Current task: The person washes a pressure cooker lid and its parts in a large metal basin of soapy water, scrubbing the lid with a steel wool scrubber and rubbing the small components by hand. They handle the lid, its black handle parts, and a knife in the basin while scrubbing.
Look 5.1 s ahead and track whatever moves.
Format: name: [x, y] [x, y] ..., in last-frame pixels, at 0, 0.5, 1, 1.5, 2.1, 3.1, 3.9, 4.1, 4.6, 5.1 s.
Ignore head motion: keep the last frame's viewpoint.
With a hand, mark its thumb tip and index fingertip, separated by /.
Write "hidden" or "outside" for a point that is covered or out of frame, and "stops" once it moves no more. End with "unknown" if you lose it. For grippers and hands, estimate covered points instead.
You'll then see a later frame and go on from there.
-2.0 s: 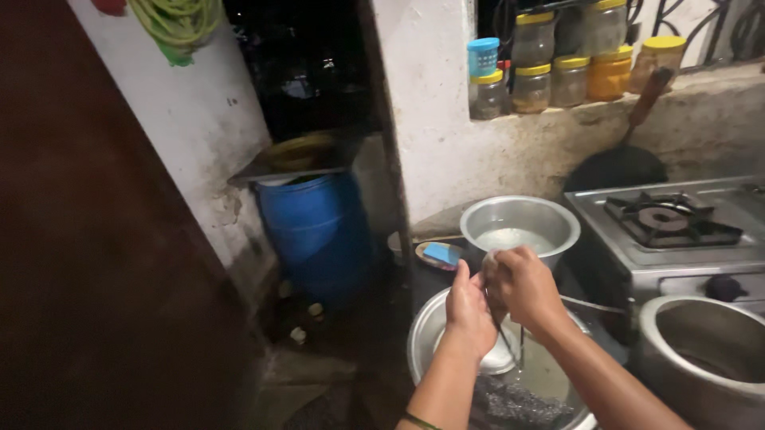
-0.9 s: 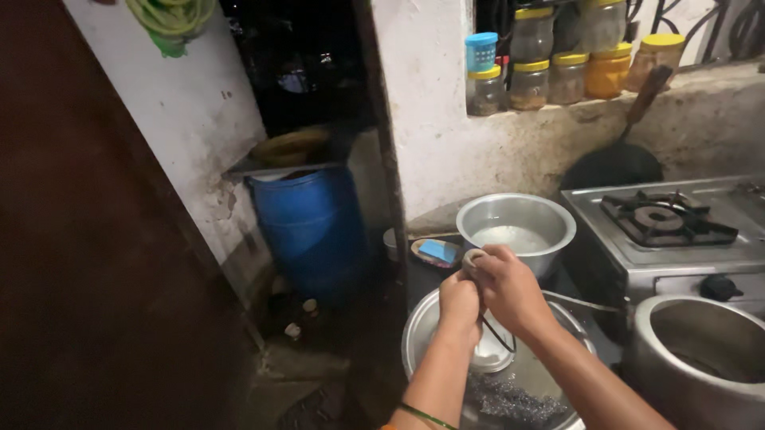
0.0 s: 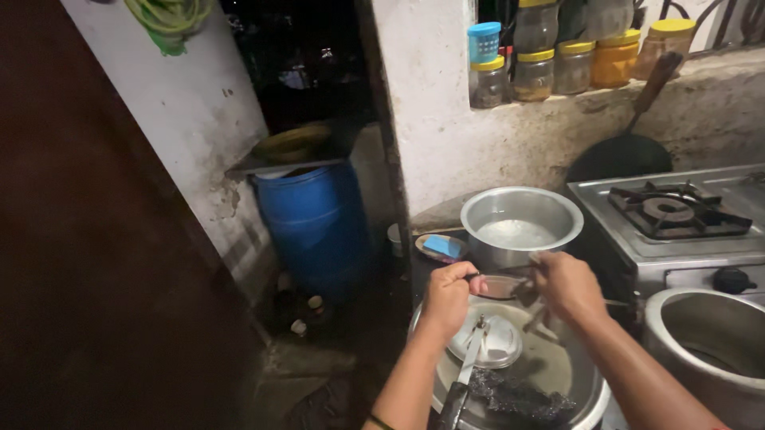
black rubber gasket ring: [503, 288] [501, 296] [503, 306] [489, 316] [484, 317] [496, 291] [496, 293] [496, 287] [496, 291] [503, 312]
gray-brown dishcloth: [534, 299] [526, 279] [526, 282] [505, 274] [501, 270] [529, 273] [522, 274] [520, 307] [530, 272] [507, 271]
left hand: [466, 284]/[482, 285] [482, 272]/[489, 290] [486, 285]/[492, 300] [487, 282]/[495, 291] [493, 291]/[495, 297] [472, 288]/[467, 293] [475, 286]/[472, 280] [475, 289]/[476, 293] [472, 289]/[467, 288] [484, 283]/[488, 285]
right hand: [535, 272]/[534, 268] [528, 277]/[525, 263] [524, 290]/[520, 275] [512, 297]/[504, 274] [506, 292]/[504, 276] [529, 288]/[525, 280] [524, 295]/[522, 279] [525, 289]/[521, 280] [532, 285]/[524, 279] [519, 283]/[519, 280]

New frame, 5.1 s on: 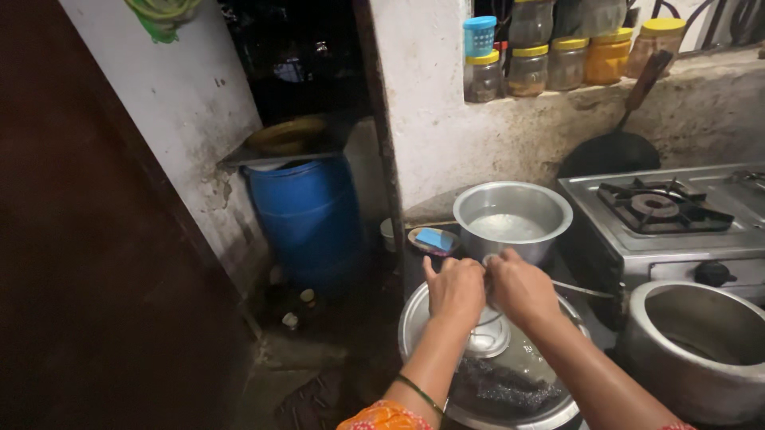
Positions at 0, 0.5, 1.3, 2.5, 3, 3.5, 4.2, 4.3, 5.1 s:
black rubber gasket ring: [488, 303] [478, 273] [476, 279] [492, 222] [497, 227] stops
gray-brown dishcloth: [491, 263] [510, 285] [520, 285] hidden hidden hidden hidden hidden hidden
pressure cooker lid with black handle: [484, 334] [484, 334] [484, 334] [484, 334] [484, 334] [455, 315] [447, 310] [457, 317] [470, 313]
small metal cooker whistle: hidden hidden hidden hidden hidden hidden [505, 302] [494, 310] [481, 359]
left hand: [468, 275]/[472, 277] [452, 287]/[454, 282] [429, 271]/[429, 273] [459, 200]/[457, 211] [444, 251]/[443, 257] [451, 330]/[443, 313] [439, 328]/[435, 307] [447, 334]/[447, 316] [462, 349]/[472, 343]
right hand: [503, 275]/[503, 271] [509, 277]/[508, 273] [528, 274]/[528, 268] [527, 216]/[517, 190] [489, 265]/[482, 264] [497, 338]/[500, 333] [498, 310]/[506, 300] [495, 315]/[497, 305] [491, 363]/[492, 353]

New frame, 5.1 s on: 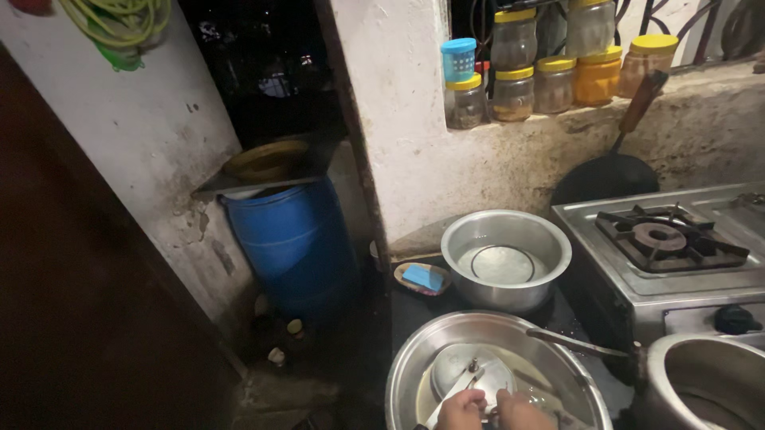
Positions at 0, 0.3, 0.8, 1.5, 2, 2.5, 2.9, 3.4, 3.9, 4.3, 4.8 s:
small metal cooker whistle: [490, 413] [492, 408] [494, 408] [491, 397] [500, 403] stops
left hand: [469, 402]/[479, 394] [484, 399]/[490, 392] [485, 405]/[489, 405] [475, 389]/[486, 397] [489, 399]/[494, 401] [490, 394]/[493, 395] [487, 393]/[488, 394] [486, 394]/[490, 394] stops
right hand: [501, 418]/[502, 405] [497, 412]/[498, 401] [505, 404]/[503, 405] [503, 391]/[504, 402] [510, 400]/[507, 406] [510, 401]/[505, 401] [505, 395]/[503, 399] [509, 401]/[503, 395] [513, 391]/[507, 395] [511, 388]/[508, 397] [512, 399]/[507, 395]

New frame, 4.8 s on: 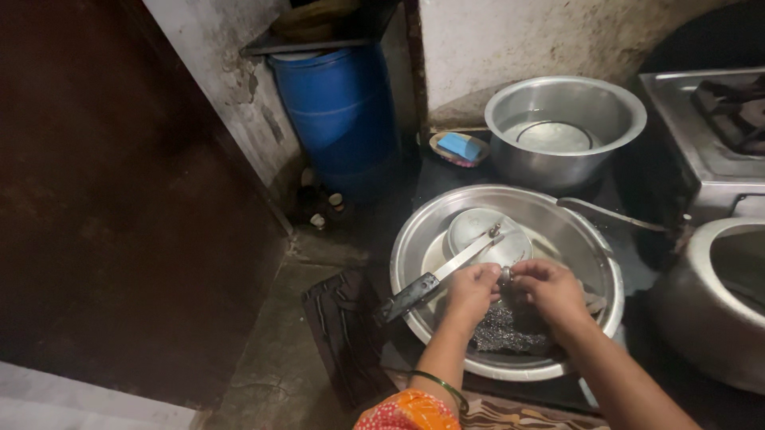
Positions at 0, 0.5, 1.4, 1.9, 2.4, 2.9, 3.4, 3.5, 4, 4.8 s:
gray-brown dishcloth: [594, 303] [594, 303] [568, 289] [554, 282] [530, 257] [537, 262] [558, 275] [560, 279] [535, 278] [535, 278]
steel wool scrubber: [510, 330] [510, 330] [510, 330] [510, 330] [510, 330] [510, 330] [510, 330] [510, 330] [486, 326] [492, 220]
small metal cooker whistle: [506, 275] [501, 272] [492, 271] [482, 277] hidden hidden hidden [486, 289] [476, 288] [481, 303]
left hand: [497, 268]/[502, 271] [494, 270]/[502, 269] [480, 260]/[495, 267] [472, 265]/[479, 269] [508, 247]/[512, 242] [515, 253]/[521, 248] [503, 294]/[508, 283] [493, 299]/[488, 282] [485, 295]/[483, 281] [486, 311]/[487, 298]
right hand: [517, 276]/[514, 273] [511, 269]/[508, 266] [527, 288]/[528, 275] [542, 275]/[554, 266] [521, 233]/[527, 245] [522, 239]/[524, 246] [567, 248]/[555, 267] [568, 265]/[569, 288] [509, 349]/[511, 319] [536, 237]/[533, 231]

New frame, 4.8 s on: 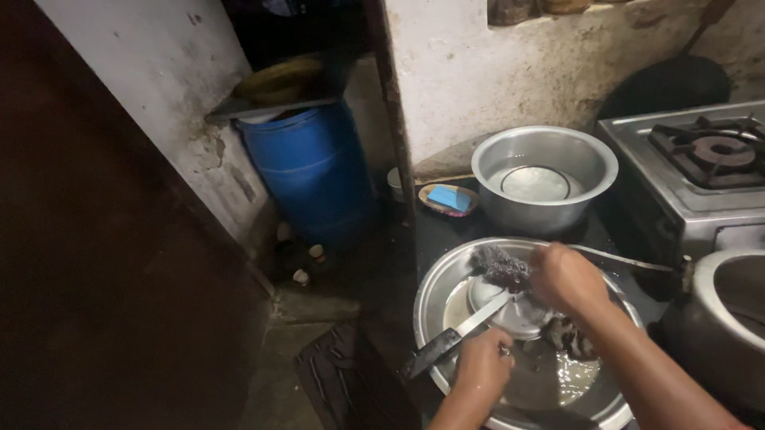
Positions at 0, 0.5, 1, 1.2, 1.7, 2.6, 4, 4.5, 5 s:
gray-brown dishcloth: [570, 338] [567, 336] [520, 341] [518, 342] [523, 347] [510, 340] [507, 334] [524, 345] [531, 346]
small metal cooker whistle: [504, 350] [503, 338] [496, 328] [496, 332] [501, 329] [497, 330] [500, 330] [504, 327] [514, 329]
left hand: [511, 358]/[508, 343] [507, 349]/[504, 331] [499, 337]/[504, 327] [500, 342]/[502, 329] [503, 339]/[502, 330] [495, 336]/[498, 326] [504, 338]/[504, 324] [510, 342]/[505, 331] [520, 344]/[519, 330]
right hand: [542, 276]/[537, 269] [557, 341]/[572, 328] [510, 341]/[510, 336] [511, 332]/[513, 324] [516, 331]/[525, 334] [506, 333]/[515, 330] [512, 328]/[514, 331] [523, 315]/[519, 313] [530, 321]/[520, 326]

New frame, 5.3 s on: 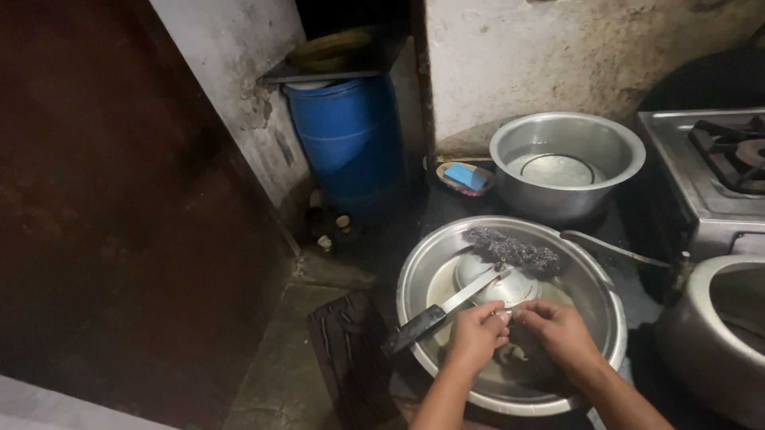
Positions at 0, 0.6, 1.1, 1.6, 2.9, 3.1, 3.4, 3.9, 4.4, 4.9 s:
small metal cooker whistle: [506, 315] [500, 301] [478, 218] hidden [456, 202] [465, 204] [477, 207] [503, 213] [536, 221] hidden
blue soap bar: [465, 176] [465, 176] [465, 176] [458, 191] [456, 178] stops
left hand: [504, 317]/[506, 305] [489, 300]/[495, 299] [474, 208]/[483, 203] [469, 208]/[474, 204] [454, 194]/[457, 199] [490, 199]/[498, 203] [528, 218]/[541, 213] [550, 235]/[563, 229] [536, 227]/[546, 219] [508, 220]/[536, 226]
right hand: [520, 313]/[512, 314] [510, 295]/[508, 290] [481, 205]/[476, 210] [477, 200]/[477, 200] [474, 202]/[470, 191] [486, 209]/[490, 192] [499, 241]/[510, 209] [523, 258]/[533, 231] [539, 253]/[539, 225] [507, 250]/[509, 235]

